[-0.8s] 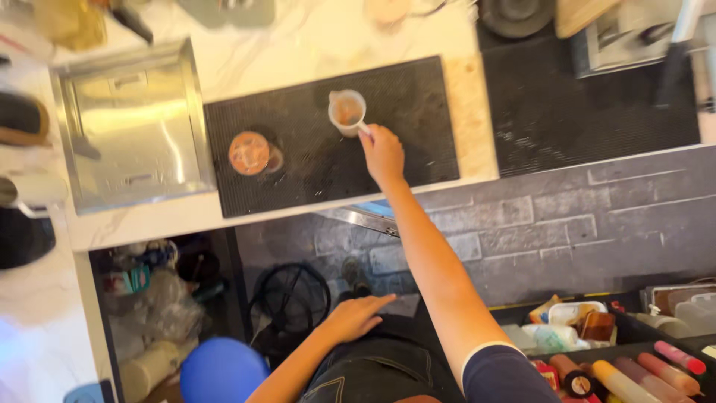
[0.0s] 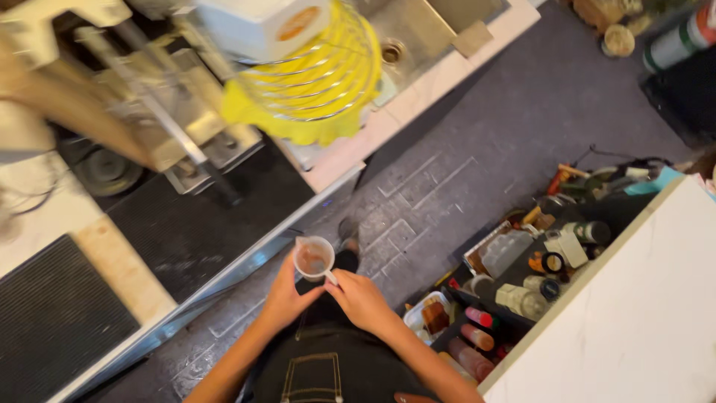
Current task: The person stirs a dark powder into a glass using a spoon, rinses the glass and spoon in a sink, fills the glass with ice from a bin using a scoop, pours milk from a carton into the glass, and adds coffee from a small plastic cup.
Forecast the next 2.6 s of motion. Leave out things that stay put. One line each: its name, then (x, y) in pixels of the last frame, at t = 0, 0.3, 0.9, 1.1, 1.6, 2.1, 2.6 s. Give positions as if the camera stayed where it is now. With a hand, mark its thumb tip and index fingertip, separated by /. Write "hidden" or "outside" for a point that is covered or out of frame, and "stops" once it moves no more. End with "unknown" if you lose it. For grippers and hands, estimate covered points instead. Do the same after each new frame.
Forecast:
small clear plastic measuring cup with handle: (313, 257) (305, 217) (261, 189) (241, 162) (241, 141) (270, 150) (238, 187)
left hand: (324, 288)/(302, 246) (325, 247)/(304, 207) (283, 200)/(254, 178) (265, 182)/(232, 157) (243, 143)/(227, 140) (279, 151)/(250, 147) (257, 186)/(229, 177)
right hand: (327, 287)/(332, 285) (321, 246)/(330, 243) (249, 101)/(252, 98) (207, 87)/(205, 76) (226, 124)/(223, 126) (257, 147)/(252, 151) (248, 143)/(245, 151)

